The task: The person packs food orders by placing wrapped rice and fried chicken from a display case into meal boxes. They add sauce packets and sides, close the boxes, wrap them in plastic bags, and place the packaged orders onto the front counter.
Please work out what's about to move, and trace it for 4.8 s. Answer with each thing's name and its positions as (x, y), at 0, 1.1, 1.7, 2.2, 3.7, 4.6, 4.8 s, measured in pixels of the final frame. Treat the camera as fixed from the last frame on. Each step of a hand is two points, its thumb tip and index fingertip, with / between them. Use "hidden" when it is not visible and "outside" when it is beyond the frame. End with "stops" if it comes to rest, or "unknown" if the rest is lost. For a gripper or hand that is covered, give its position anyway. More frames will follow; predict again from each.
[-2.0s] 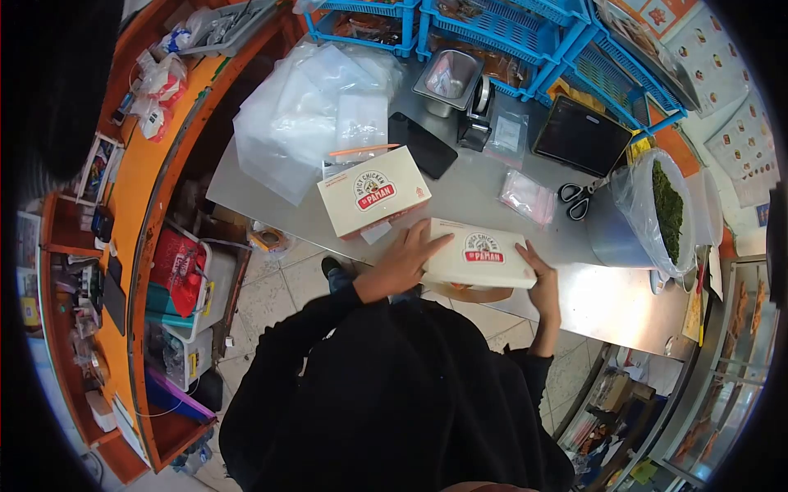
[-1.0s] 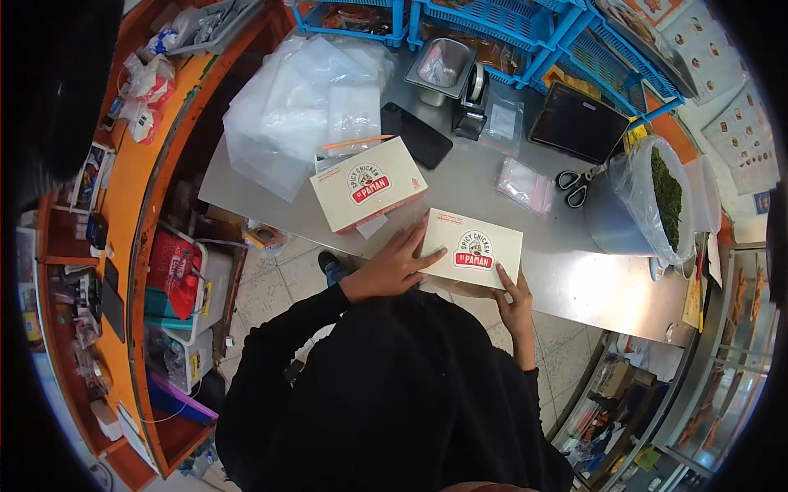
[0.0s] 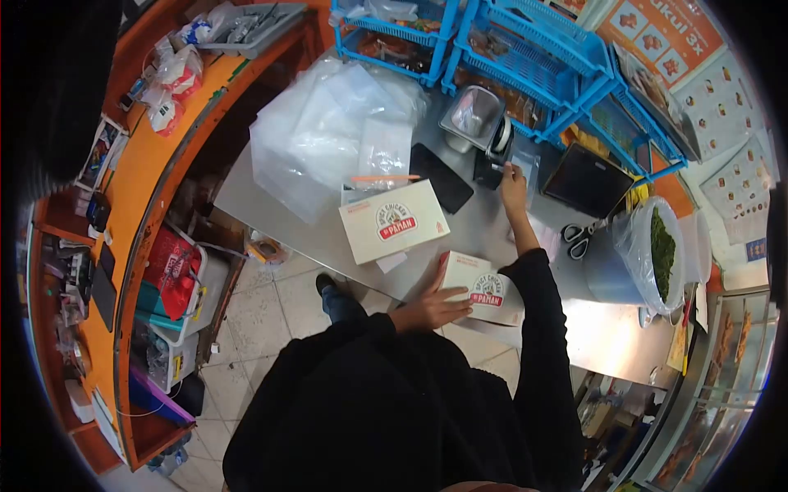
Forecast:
cream and red meal box: (480, 289) (478, 279) (491, 273) (490, 274) (507, 288) (492, 269) (496, 274)
clear plastic carrier bag: hidden hidden hidden hidden (323, 146) (194, 88) (276, 195)
left hand: (459, 315)/(467, 310) (473, 303)/(482, 298) (478, 303)/(486, 298) (478, 303)/(487, 298) (339, 139)/(340, 131) (262, 112)/(265, 103) (342, 288)/(351, 279)
right hand: (506, 164)/(504, 165) (487, 187)/(489, 203) (502, 295)/(496, 311) (499, 302)/(489, 313) (470, 301)/(506, 294) (440, 276)/(479, 256) (314, 293)/(350, 255)

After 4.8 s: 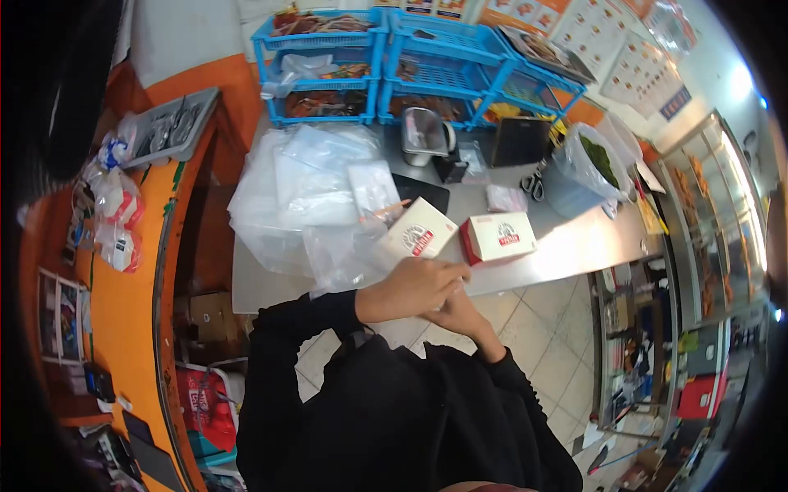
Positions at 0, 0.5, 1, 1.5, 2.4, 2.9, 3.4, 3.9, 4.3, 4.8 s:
cream and red meal box: (499, 237) (499, 237) (499, 237) (499, 237) (499, 237) (499, 237) (499, 237) (504, 239) (511, 236) (575, 230)
clear plastic carrier bag: (347, 256) (524, 386) (563, 349) (582, 276) (597, 204) (577, 243) (534, 242) (467, 288) (539, 280) (538, 246)
left hand: (457, 286)/(459, 277) (502, 374)/(539, 364) (546, 328)/(547, 322) (592, 274)/(592, 273) (604, 227)/(604, 210) (555, 283)/(552, 278) (503, 311)/(506, 304) (470, 343)/(461, 337) (558, 258)/(547, 255) (512, 244)/(500, 234)
right hand: (418, 314)/(429, 271) (563, 360)/(553, 356) (598, 346)/(591, 339) (600, 277)/(600, 284) (604, 219)/(601, 222) (581, 232)/(581, 210) (544, 222)/(539, 190) (515, 255)/(502, 226) (518, 260)/(505, 223) (579, 239)/(575, 205)

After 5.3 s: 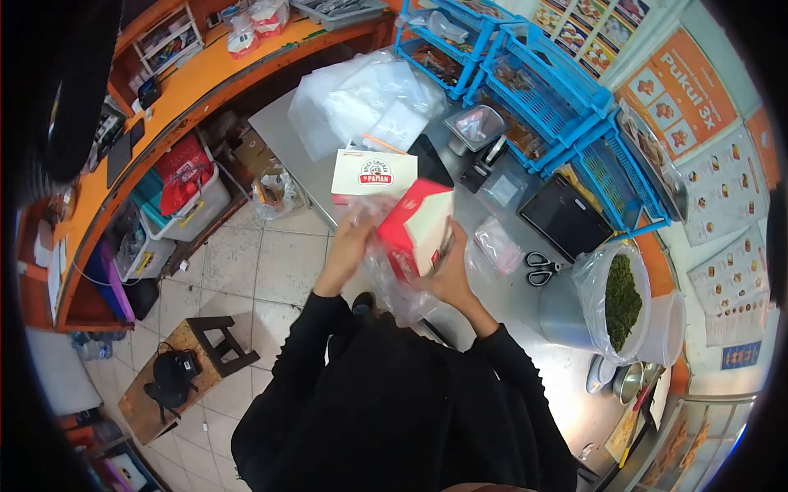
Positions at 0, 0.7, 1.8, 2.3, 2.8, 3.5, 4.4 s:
cream and red meal box: (416, 230) (466, 293) (424, 260) (424, 260) hidden hidden hidden
cream and red meal box: (373, 176) (373, 176) (376, 181) (508, 153) (479, 274) (454, 283) (396, 195)
clear plastic carrier bag: (396, 271) (502, 266) (450, 278) (456, 268) (461, 273) (478, 267) (433, 194)
left hand: (374, 214)/(384, 207) (495, 199)/(505, 195) (385, 225)/(387, 229) (387, 204)/(392, 225) (441, 238)/(446, 241) (466, 268)/(464, 274) (354, 94)/(382, 77)
right hand: (414, 274)/(450, 218) (463, 323)/(457, 279) (371, 200)/(358, 153) (477, 164)/(495, 127) (478, 310)/(494, 249) (446, 310)/(447, 269) (502, 226)/(480, 167)

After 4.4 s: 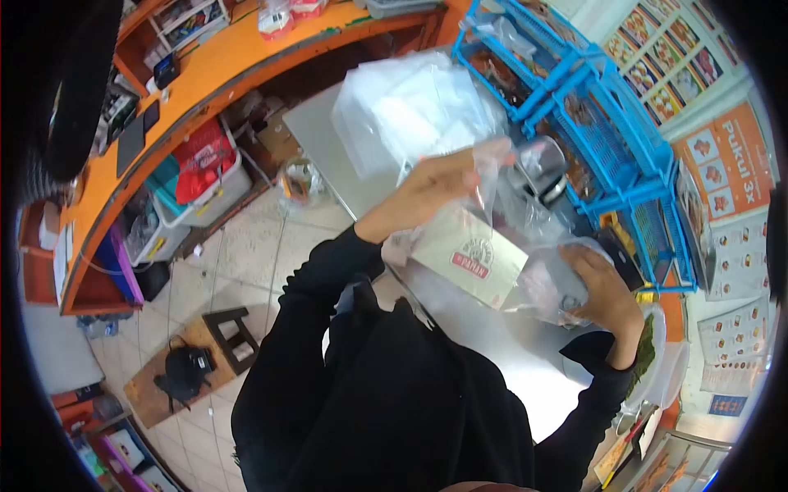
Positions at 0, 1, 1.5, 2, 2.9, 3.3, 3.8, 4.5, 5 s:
cream and red meal box: (468, 256) (464, 250) (464, 250) (464, 250) (464, 250) (464, 250) (464, 250) (445, 237) (463, 227)
clear plastic carrier bag: (492, 240) (468, 218) (468, 218) (468, 218) (468, 218) (468, 218) (468, 218) (441, 225) (448, 234)
clear disposable plastic gloves: hidden (487, 11) (485, 32) (481, 34) (567, 129) (555, 141) (723, 268) (486, 189) hidden
bundle of clear plastic gloves: hidden outside (474, 3) (480, 4) (510, 38) (511, 47) (507, 38) stops
left hand: (478, 180)/(502, 149) (420, 58)/(425, 64) (476, 41)/(483, 33) (453, 36)/(459, 30) (498, 38)/(508, 35) (502, 36)/(504, 26) (433, 114)/(440, 114) (461, 186)/(466, 169) (429, 200)/(441, 196)
right hand: (571, 312)/(566, 251) (504, 15)/(508, 22) (508, 21)/(510, 28) (525, 32)/(523, 36) (613, 120)/(604, 115) (605, 133)/(597, 131) (702, 304)/(720, 326) (465, 217)/(475, 204) (421, 275)/(416, 271)

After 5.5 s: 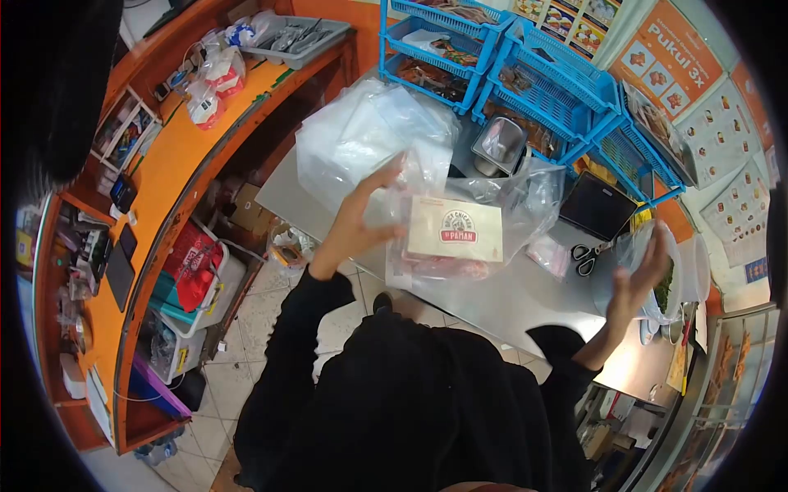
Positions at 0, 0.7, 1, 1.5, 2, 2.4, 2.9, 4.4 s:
cream and red meal box: (454, 231) (467, 250) (447, 254) (469, 264) (473, 249) (448, 213) (393, 230) (407, 225)
clear plastic carrier bag: (468, 224) (465, 255) (440, 247) (461, 233) (476, 202) (448, 192) (392, 224) (405, 234)
left hand: (403, 231)/(394, 170) (451, 227)/(457, 213) (450, 223)/(471, 191) (467, 241)/(487, 221) (459, 163)/(469, 134) (441, 171)/(463, 141) (392, 223)/(388, 206) (380, 222)/(398, 206)
right hand: (602, 269)/(652, 227) (458, 228)/(467, 205) (454, 230)/(457, 217) (472, 180)/(457, 172) (517, 241)/(526, 224) (462, 252)/(473, 223) (402, 286)/(396, 278) (490, 137)/(496, 120)

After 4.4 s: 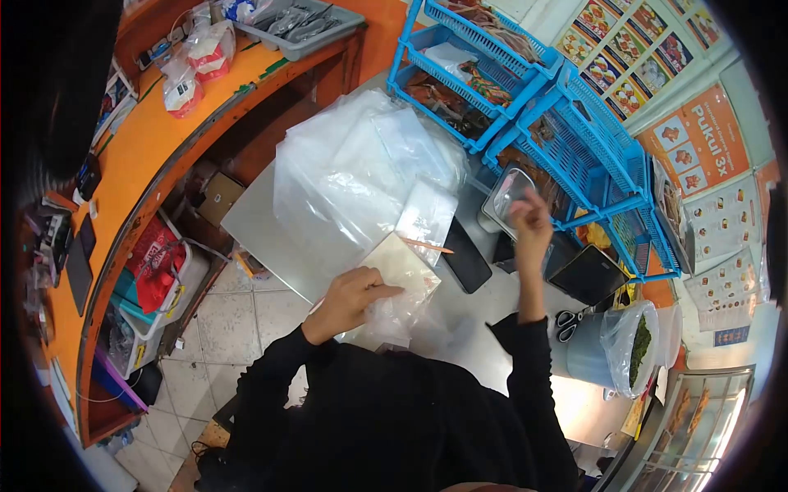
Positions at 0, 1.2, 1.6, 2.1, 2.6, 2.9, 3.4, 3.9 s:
cream and red meal box: (394, 283) (381, 307) stops
clear plastic carrier bag: (392, 295) (379, 291) (376, 293) (372, 297) (369, 298) (369, 300) (376, 301) (376, 305)
left hand: (371, 304)/(396, 291) (384, 281)/(379, 274) (381, 281)/(378, 272) (379, 281)/(377, 274) (380, 280)/(371, 279) (380, 282)/(376, 275) (384, 293)/(382, 272) (384, 299)/(382, 271)
right hand: (514, 211)/(525, 193) (369, 308)/(368, 302) (373, 305)/(374, 300) (393, 290)/(393, 279) (380, 298)/(392, 283) (384, 295)/(397, 280) (400, 286)/(396, 278) (403, 297)/(404, 284)

